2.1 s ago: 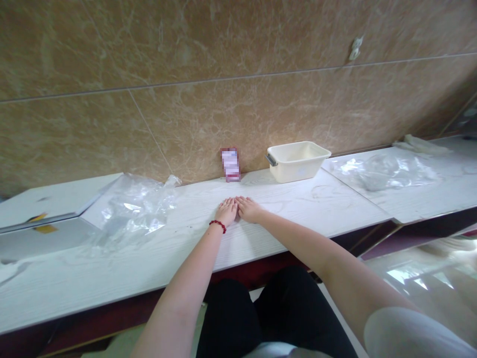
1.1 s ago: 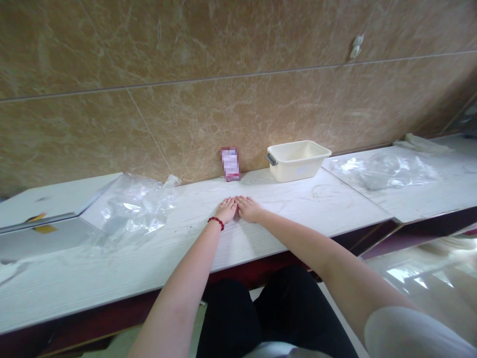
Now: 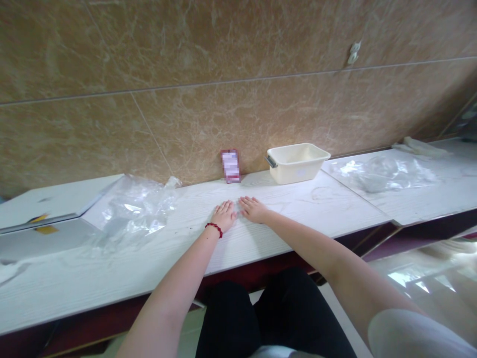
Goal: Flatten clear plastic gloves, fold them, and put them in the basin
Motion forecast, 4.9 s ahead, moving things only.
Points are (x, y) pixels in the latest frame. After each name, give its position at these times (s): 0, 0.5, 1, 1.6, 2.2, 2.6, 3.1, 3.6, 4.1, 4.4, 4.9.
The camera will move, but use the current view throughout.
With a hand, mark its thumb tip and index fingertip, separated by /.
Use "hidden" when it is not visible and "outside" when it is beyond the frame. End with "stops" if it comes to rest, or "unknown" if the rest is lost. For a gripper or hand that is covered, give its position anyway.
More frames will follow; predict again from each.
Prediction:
clear plastic glove: (236, 213) (241, 210) (241, 208) (236, 210) (235, 209) (236, 210) (233, 209) (237, 208) (246, 200) (255, 205) (282, 166)
left hand: (235, 212)/(233, 203) (233, 210)/(232, 203) (227, 209)/(224, 207) (227, 210)/(226, 209) (229, 209)/(229, 206) (232, 203)/(231, 204) (229, 192)/(227, 196) (241, 198)/(237, 201) (240, 202)/(240, 202) (247, 202)/(249, 202) (248, 200)/(251, 199)
right hand: (242, 212)/(239, 201) (252, 207)/(251, 197) (257, 200)/(255, 198) (241, 205)/(240, 199) (240, 210)/(239, 204) (235, 203)/(236, 204) (241, 201)/(242, 204) (241, 215)/(240, 208) (245, 205)/(245, 204) (256, 202)/(255, 204) (283, 164)/(282, 164)

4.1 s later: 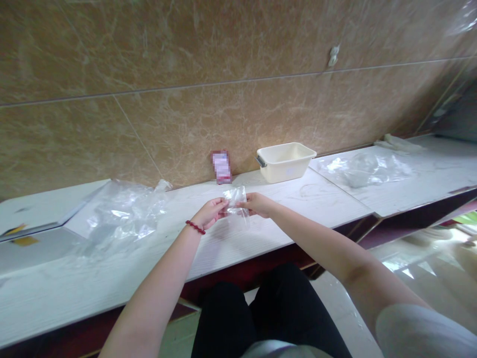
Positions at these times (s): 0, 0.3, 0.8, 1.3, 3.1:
clear plastic glove: (236, 200) (244, 204) (269, 165) (273, 137) hidden
left hand: (230, 203)/(229, 203) (236, 202)/(238, 202) (238, 200)/(241, 199) (241, 201)/(241, 203) (246, 200)/(247, 205)
right hand: (235, 205)/(235, 204) (245, 202)/(245, 204) (271, 163)/(270, 164) (274, 135)/(275, 134) (269, 165)/(272, 164)

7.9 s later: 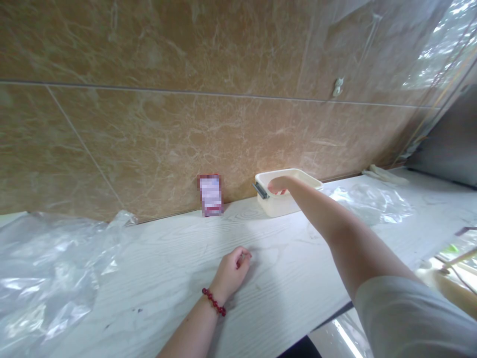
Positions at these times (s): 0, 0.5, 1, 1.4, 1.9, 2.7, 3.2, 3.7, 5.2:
left hand: (249, 256)/(251, 260) (249, 259)/(251, 261) (247, 259)/(250, 260) (249, 257)/(250, 261) (243, 257)/(244, 259) (198, 247)/(200, 241) (119, 268)/(105, 259) (106, 269)/(107, 272) outside
right hand: (270, 192)/(271, 192) (262, 188)/(265, 190) (232, 226)/(234, 228) (235, 226)/(232, 230) stops

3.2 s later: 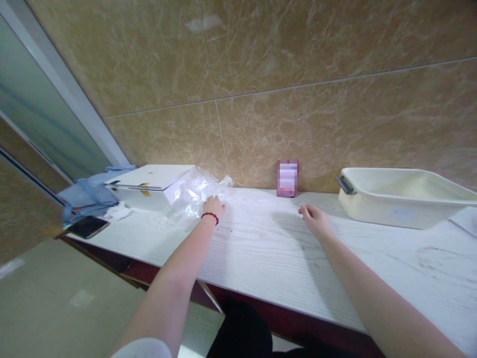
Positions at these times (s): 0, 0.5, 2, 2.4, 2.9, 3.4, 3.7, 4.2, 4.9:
clear plastic glove: hidden hidden (201, 179) (203, 185) (232, 197) (255, 207) (251, 215) (264, 227) (295, 253)
left hand: (224, 205)/(219, 198) (219, 203)/(218, 206) (182, 158)/(183, 155) (188, 162)/(190, 160) (237, 172)/(237, 176) (258, 187)/(254, 185) (257, 201)/(256, 194) (247, 228)/(242, 229) (268, 233)/(278, 208)
right hand: (302, 208)/(300, 214) (303, 208)/(300, 214) (302, 208)/(300, 214) (301, 208)/(299, 214) (298, 210)/(295, 215) (290, 203)/(281, 204) (271, 228)/(271, 225) (294, 214)/(298, 215) (289, 221)/(293, 220)

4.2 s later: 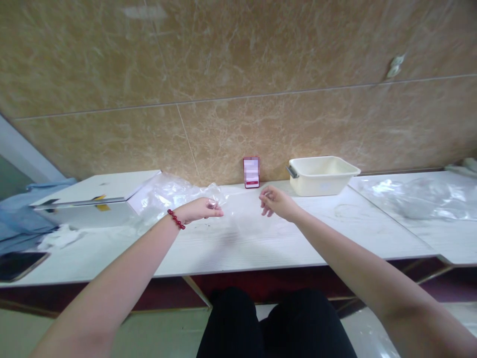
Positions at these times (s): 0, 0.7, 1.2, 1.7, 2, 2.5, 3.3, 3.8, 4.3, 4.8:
clear plastic glove: (237, 212) (260, 223) (252, 210) (247, 199) (246, 201) (246, 196) (248, 188) (249, 187) (245, 173) (249, 202)
left hand: (224, 215)/(219, 217) (241, 214)/(246, 195) (248, 191)/(245, 193) (237, 184)/(235, 187) (234, 186)/(232, 188) (235, 183)/(233, 187) (229, 179)/(227, 180) (237, 171)/(235, 171) (236, 157)/(233, 155) (241, 211)/(243, 211)
right hand: (258, 197)/(261, 198) (254, 202)/(257, 201) (267, 209)/(258, 194) (260, 196)/(262, 196) (266, 190)/(268, 195) (262, 196)/(271, 199) (269, 199)/(265, 187) (257, 171)/(259, 168) (259, 155)/(261, 153) (269, 214)/(262, 213)

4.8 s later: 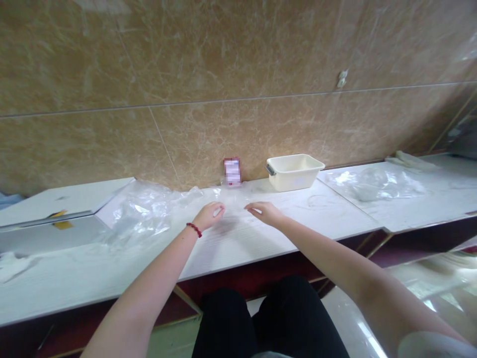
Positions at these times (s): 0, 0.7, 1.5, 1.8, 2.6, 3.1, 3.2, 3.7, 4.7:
clear plastic glove: (232, 201) (240, 218) (244, 210) (246, 210) (246, 207) (246, 207) (246, 207) (246, 207) (224, 209)
left hand: (224, 210)/(227, 211) (230, 235)/(231, 233) (251, 228)/(246, 215) (251, 228)/(247, 215) (249, 211)/(248, 205) (242, 211)/(243, 207) (241, 209)/(242, 205) (247, 221)/(245, 212) (218, 201)/(219, 202)
right hand: (251, 210)/(245, 210) (257, 230)/(256, 225) (259, 216)/(258, 216) (264, 209)/(263, 209) (256, 219)/(256, 215) (260, 218)/(254, 213) (259, 218)/(254, 213) (258, 219)/(255, 211) (229, 203)/(228, 200)

